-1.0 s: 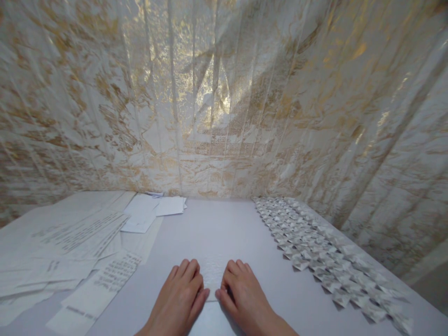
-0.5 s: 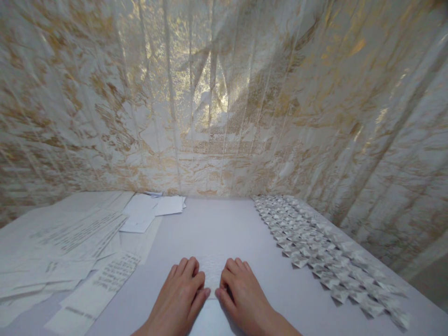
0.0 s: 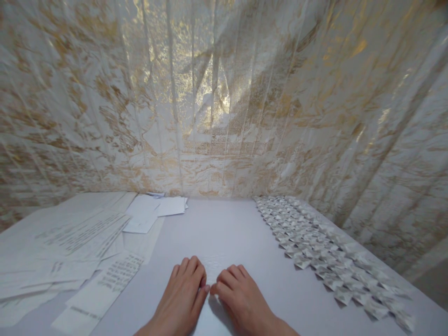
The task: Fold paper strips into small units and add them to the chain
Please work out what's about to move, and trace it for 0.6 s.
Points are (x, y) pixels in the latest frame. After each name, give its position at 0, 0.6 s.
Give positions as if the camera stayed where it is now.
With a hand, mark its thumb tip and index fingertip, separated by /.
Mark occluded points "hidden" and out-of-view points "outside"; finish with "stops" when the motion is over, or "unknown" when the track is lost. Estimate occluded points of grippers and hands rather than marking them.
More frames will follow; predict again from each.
right hand: (215, 297)/(211, 296) (231, 302)/(226, 300)

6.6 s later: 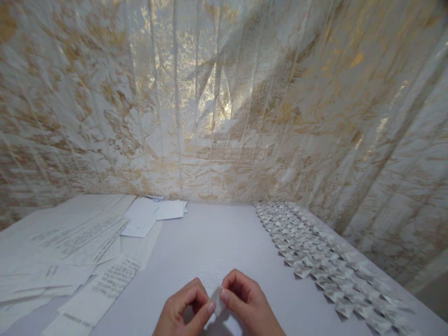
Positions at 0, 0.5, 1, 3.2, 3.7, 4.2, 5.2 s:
small white folded paper: (217, 301) (221, 310) (218, 289) (214, 311) (216, 299) (215, 297) (215, 302)
right hand: (219, 294)/(221, 297) (220, 296)/(221, 301) (221, 296)/(215, 286) (215, 296)/(216, 300) (217, 299)/(221, 300) (216, 315)/(209, 293) (216, 296)/(222, 292)

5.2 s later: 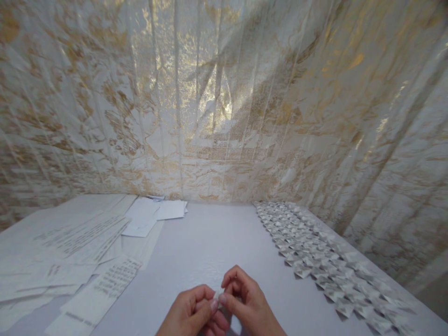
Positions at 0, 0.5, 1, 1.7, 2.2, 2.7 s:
right hand: (216, 295)/(222, 291) (220, 292)/(219, 293) (216, 297)/(214, 292) (210, 314)/(215, 296) (218, 298)/(219, 296) (217, 302)/(218, 292)

